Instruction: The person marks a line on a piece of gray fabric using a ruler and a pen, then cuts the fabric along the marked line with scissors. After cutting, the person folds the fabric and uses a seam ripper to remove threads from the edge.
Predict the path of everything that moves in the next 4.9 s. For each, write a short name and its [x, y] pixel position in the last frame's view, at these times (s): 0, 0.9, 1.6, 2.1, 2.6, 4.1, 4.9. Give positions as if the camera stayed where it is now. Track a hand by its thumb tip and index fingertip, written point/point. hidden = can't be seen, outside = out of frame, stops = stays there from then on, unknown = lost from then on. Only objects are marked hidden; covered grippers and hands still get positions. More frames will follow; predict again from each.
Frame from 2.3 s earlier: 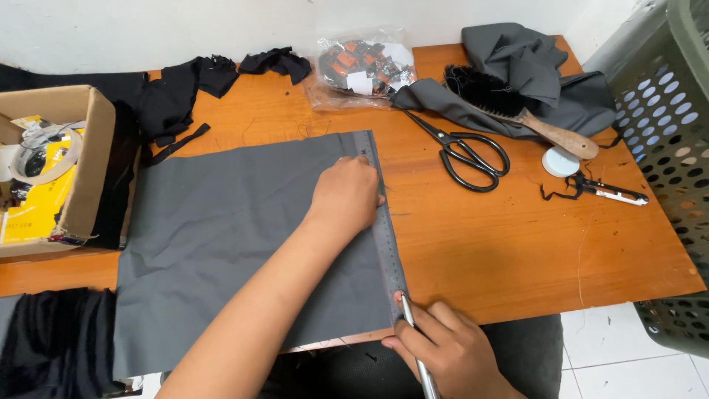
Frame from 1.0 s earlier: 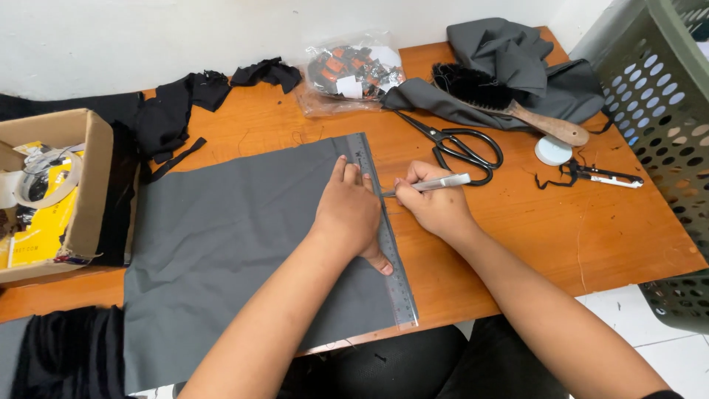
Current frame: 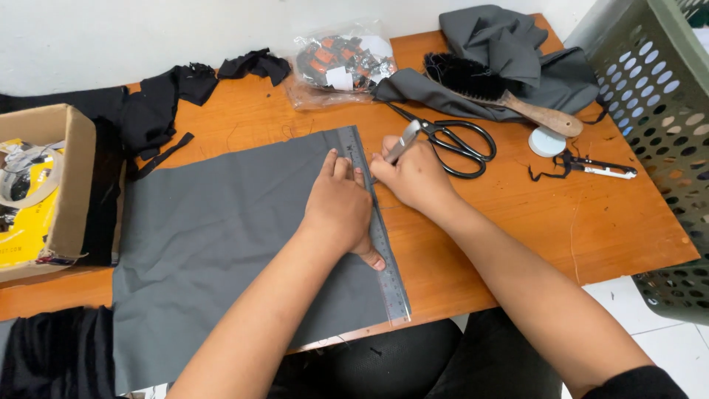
clear plastic ruler: [376, 226] [375, 224] [374, 222] [375, 222] [378, 219] [401, 150] [401, 150]
silver pen: [402, 144] [427, 205] [442, 241] [449, 264] [481, 313] [455, 210] [455, 210]
small thread snips: [599, 167] [599, 167] [599, 167] [599, 167] [599, 167] [599, 167] [615, 226]
left hand: [356, 232]/[361, 175] [352, 232]/[360, 187] [356, 234]/[362, 195] [387, 268]/[367, 192] [388, 267]/[361, 164] [354, 287]/[349, 242] [332, 349]/[336, 376]
right hand: [371, 157]/[392, 169] [389, 209]/[413, 225] [400, 243]/[422, 258] [410, 264]/[437, 278] [448, 318]/[427, 284] [516, 183]/[522, 155] [641, 259]/[632, 233]

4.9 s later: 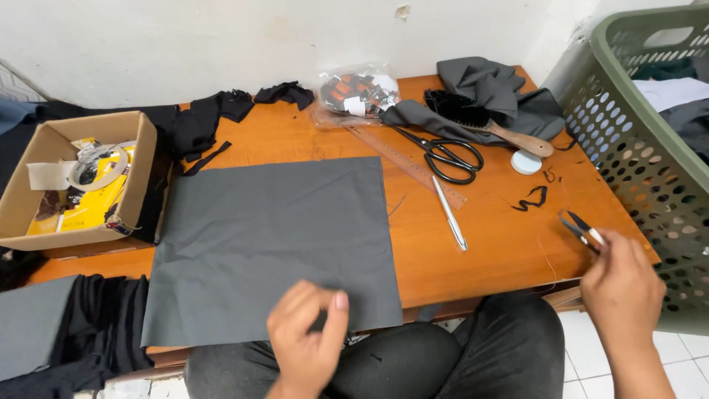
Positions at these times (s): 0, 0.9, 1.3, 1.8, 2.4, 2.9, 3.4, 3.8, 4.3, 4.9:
gray rectangular fabric piece: [275, 250] [287, 257] [297, 259] [300, 262] stops
small thread snips: [585, 232] [430, 370] [439, 368] [447, 366] stops
left hand: [346, 294]/[347, 319] [409, 336]/[414, 339] [428, 337]/[429, 354] [432, 333]/[436, 339] [428, 332]/[435, 334] [433, 334]/[435, 338] stops
right hand: [605, 257]/[597, 236] [432, 353]/[421, 383] [444, 355]/[433, 382] [452, 351]/[437, 379] [453, 353]/[443, 384] stops

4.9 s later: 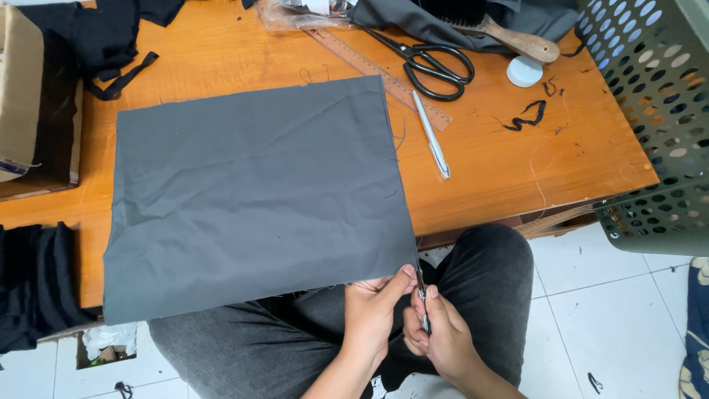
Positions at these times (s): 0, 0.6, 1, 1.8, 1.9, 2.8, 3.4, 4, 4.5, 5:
gray rectangular fabric piece: [257, 195] [257, 196] [259, 197] [260, 196] [261, 197] [264, 196] [265, 197] [267, 198] stops
left hand: [410, 269]/[414, 274] [413, 270]/[416, 284] [414, 273]/[418, 290] [411, 271]/[410, 278] [408, 269]/[406, 281] [415, 271]/[416, 291] stops

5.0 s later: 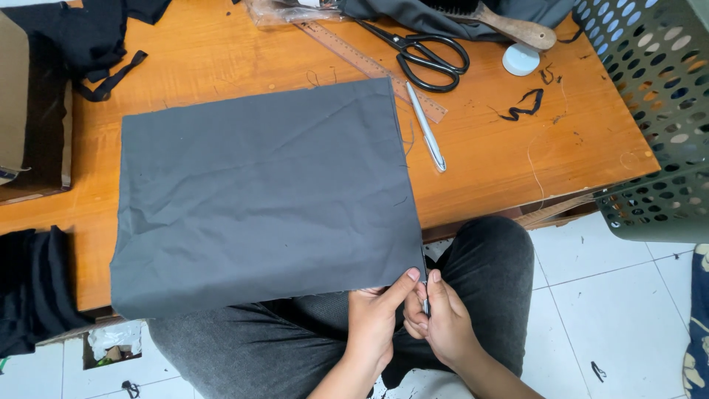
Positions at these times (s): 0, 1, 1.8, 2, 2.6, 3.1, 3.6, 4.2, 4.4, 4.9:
left hand: [416, 270]/[417, 288] [408, 270]/[406, 284] [409, 272]/[411, 283] [410, 274]/[411, 280] [409, 276]/[407, 278] [412, 279]/[407, 280] [413, 278]/[411, 297] [416, 280]/[419, 308] stops

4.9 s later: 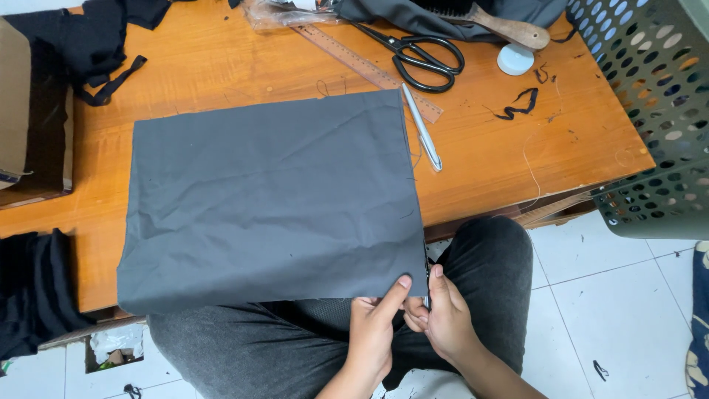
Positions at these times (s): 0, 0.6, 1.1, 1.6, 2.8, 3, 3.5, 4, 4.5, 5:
left hand: [408, 279]/[417, 308] [408, 283]/[410, 285] [413, 284]/[420, 306] [415, 286]/[423, 305] [413, 291]/[409, 279] [413, 292]/[407, 279] [414, 292]/[413, 287] [416, 293]/[419, 304] [416, 296]/[417, 295] [416, 297]/[411, 282]
right hand: [435, 265]/[417, 302] [434, 265]/[426, 314] [436, 266]/[422, 307] [437, 265]/[417, 297] [439, 264]/[423, 292] [443, 263]/[413, 280] [442, 260]/[416, 281] [443, 259]/[415, 279] [442, 259]/[420, 288] [444, 259]/[414, 276]

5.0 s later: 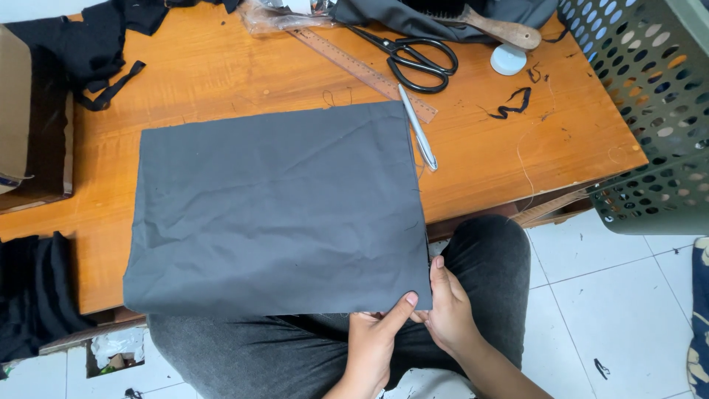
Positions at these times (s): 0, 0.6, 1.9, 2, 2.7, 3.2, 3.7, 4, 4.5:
left hand: [412, 296]/[407, 281] [412, 298]/[408, 281] [418, 302]/[406, 278] [418, 303]/[408, 280] [418, 306]/[403, 280] [419, 308]/[404, 280] [420, 311]/[405, 281] stops
right hand: [440, 258]/[411, 275] [440, 257]/[415, 281] [443, 256]/[409, 255] [444, 256]/[409, 255] [444, 255]/[411, 252] stops

